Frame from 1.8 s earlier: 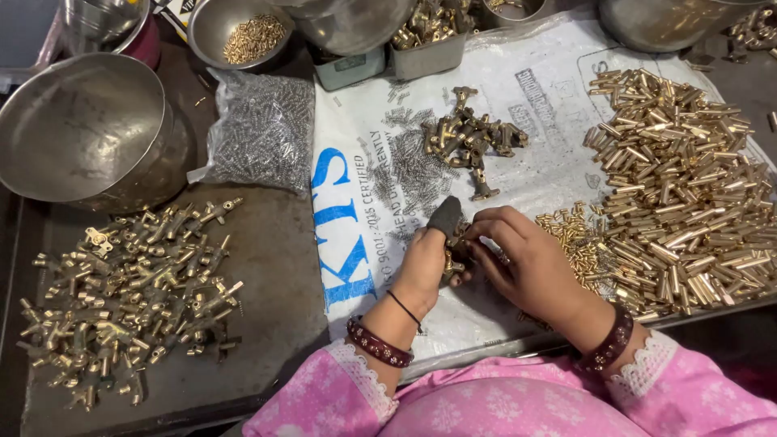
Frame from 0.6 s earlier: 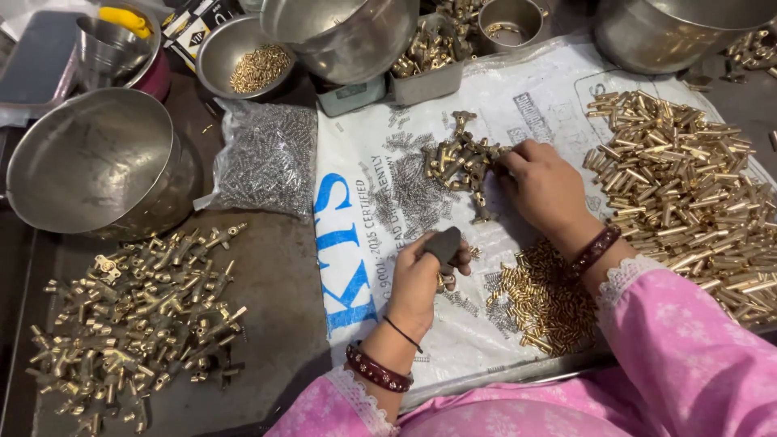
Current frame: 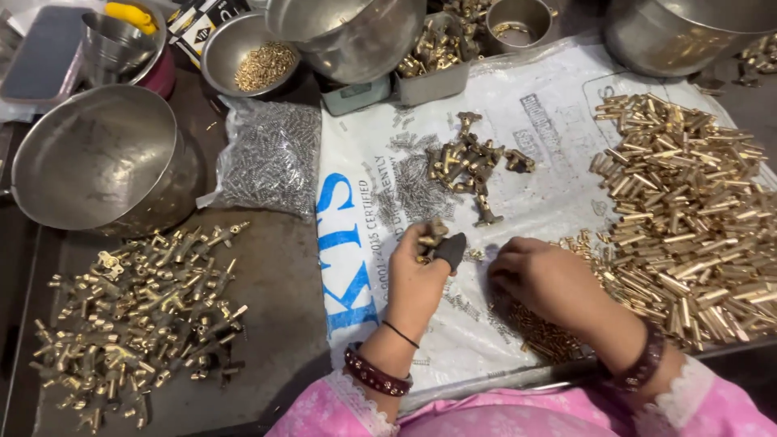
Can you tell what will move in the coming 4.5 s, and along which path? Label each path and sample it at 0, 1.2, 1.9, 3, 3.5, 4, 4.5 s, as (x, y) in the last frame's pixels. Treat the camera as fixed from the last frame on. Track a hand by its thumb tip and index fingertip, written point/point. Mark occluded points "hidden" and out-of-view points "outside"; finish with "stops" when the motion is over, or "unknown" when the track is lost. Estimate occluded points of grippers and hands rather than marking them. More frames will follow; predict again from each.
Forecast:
bunch of brass T-shaped fittings: (430, 246) (451, 253) (469, 271) (448, 276) stops
left hand: (452, 247)/(446, 231) (468, 259)/(476, 245) (474, 287)/(483, 260) (451, 240)/(468, 256) (452, 239)/(472, 259) (442, 226)/(466, 248) (450, 240)/(467, 253)
right hand: (504, 286)/(492, 269) (595, 174)/(588, 158) (501, 249)/(488, 234) (521, 259)/(515, 248) (515, 258)/(515, 249) (484, 257)/(482, 245) (471, 264)/(474, 252)

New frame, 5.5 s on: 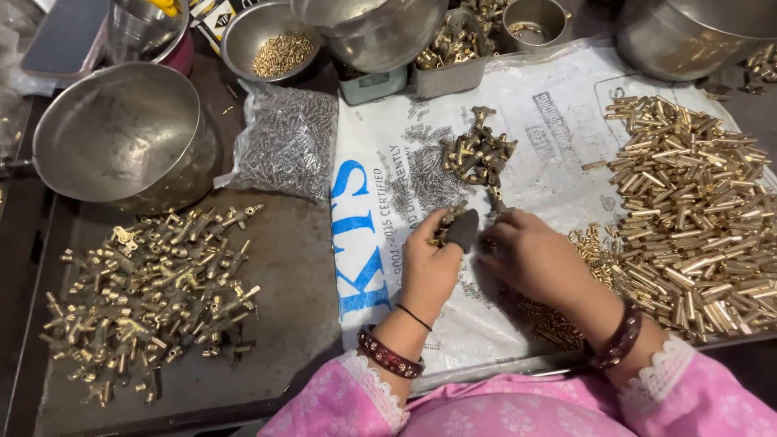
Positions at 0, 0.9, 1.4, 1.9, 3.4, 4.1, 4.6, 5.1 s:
bunch of brass T-shaped fittings: (442, 234) (464, 254) (453, 245) (475, 252) (450, 257) (461, 267) (300, 219) hidden
brass T-shaped fitting: (448, 221) (468, 249) (459, 238) (482, 248) hidden hidden hidden hidden
short brass rod: (594, 166) (594, 166) (549, 198) (502, 231) hidden hidden hidden hidden
left hand: (463, 233)/(463, 212) (486, 258)/(485, 231) (475, 250)/(481, 236) (491, 264)/(495, 245) (439, 210)/(462, 234) (456, 232)/(473, 241) (312, 218)/(308, 197) (464, 238)/(469, 208)
right hand: (482, 260)/(488, 238) (499, 247)/(494, 235) (573, 172)/(569, 157) (522, 228)/(515, 213) (493, 257)/(491, 246) (484, 253)/(486, 242) (541, 227)/(538, 222) (496, 214)/(497, 197)

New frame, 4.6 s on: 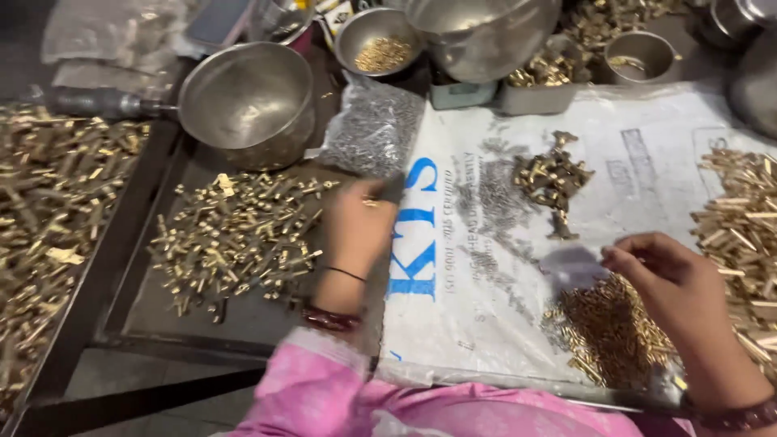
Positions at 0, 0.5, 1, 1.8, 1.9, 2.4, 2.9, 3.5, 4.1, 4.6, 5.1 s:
brass T-shaped fitting: (571, 225) (572, 224) (498, 240) (542, 273) (543, 273) (533, 274) (522, 298) (559, 277) (566, 295) (549, 282) (545, 278)
left hand: (385, 200)/(385, 181) (529, 250)/(540, 222) (508, 255)/(514, 238) (539, 295)/(550, 270) (540, 295)/(549, 275) (529, 297)/(555, 284) (523, 324)/(527, 317) (553, 299)/(565, 274) (557, 318)/(567, 305) (554, 261)/(563, 286) (551, 242)/(557, 285)
right hand: (612, 260)/(609, 253) (565, 236)/(570, 219) (545, 267)/(545, 254) (563, 276)/(576, 268) (563, 276)/(581, 272) (624, 247)/(627, 225) (718, 231)/(712, 214) (622, 271)/(601, 254) (594, 287)/(588, 278) (673, 268)/(667, 256) (596, 274)/(599, 262)

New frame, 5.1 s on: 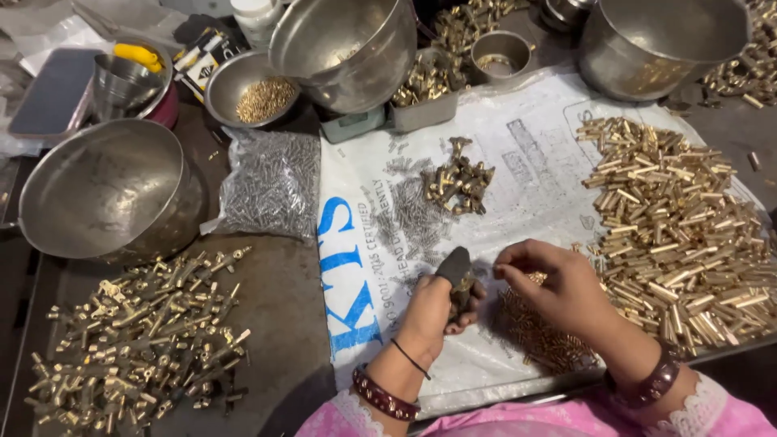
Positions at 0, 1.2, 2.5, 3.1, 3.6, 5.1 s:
brass T-shaped fitting: hidden (484, 201) (468, 273) (467, 269) (470, 270) (464, 277)
left hand: (459, 255)/(477, 295) (463, 286)/(478, 268) (471, 298)/(481, 271) (471, 292)/(485, 278) (480, 287)/(487, 276) (474, 294)/(478, 275)
right hand: (507, 272)/(506, 260) (486, 202)/(489, 189) (508, 289)/(492, 266) (510, 290)/(492, 266) (506, 276)/(497, 274) (496, 266)/(494, 259)

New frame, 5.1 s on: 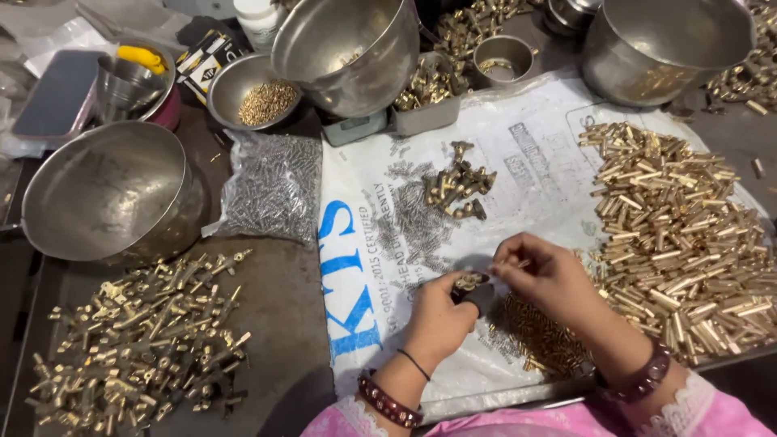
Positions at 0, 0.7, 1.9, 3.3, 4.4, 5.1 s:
brass T-shaped fitting: (467, 283) (491, 300) (456, 289) hidden hidden hidden
brass T-shaped fitting: (470, 211) (470, 211) (470, 211) (466, 237) (476, 297) (468, 282)
left hand: (477, 300)/(481, 281) (499, 322)/(502, 297) (443, 247)/(468, 288) (460, 271)/(439, 239) (483, 312)/(497, 299) (475, 298)/(482, 283)
right hand: (500, 272)/(498, 265) (509, 285)/(508, 289) (492, 281)/(483, 266) (480, 237)/(476, 220) (580, 188)/(580, 176) (513, 255)/(501, 245)

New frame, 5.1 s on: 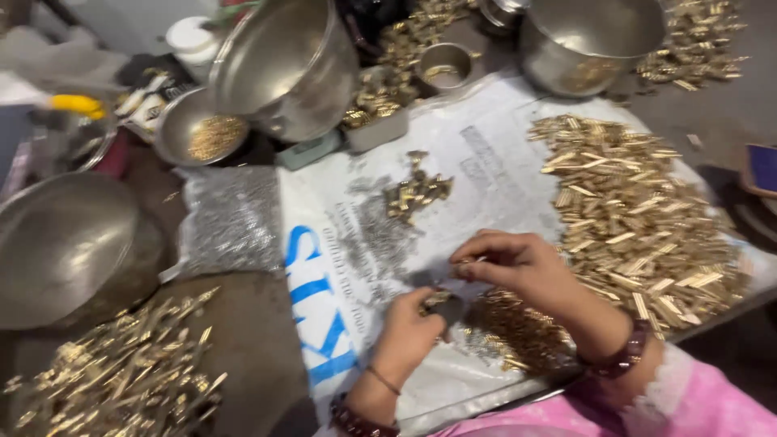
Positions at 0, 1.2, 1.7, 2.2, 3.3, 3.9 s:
brass T-shaped fitting: (435, 300) (418, 317) (420, 319) (421, 321) (349, 324) hidden
brass T-shaped fitting: hidden hidden hidden (425, 198) (423, 194) (454, 235)
left hand: (444, 315)/(450, 298) (416, 278)/(439, 297) (412, 273)/(437, 305) (409, 274)/(433, 305) (348, 312)/(361, 295) (362, 309)/(335, 242)
right hand: (470, 270)/(458, 261) (463, 276)/(452, 261) (450, 300)/(437, 286) (441, 312)/(435, 298) (446, 212)/(439, 198) (469, 235)/(463, 216)

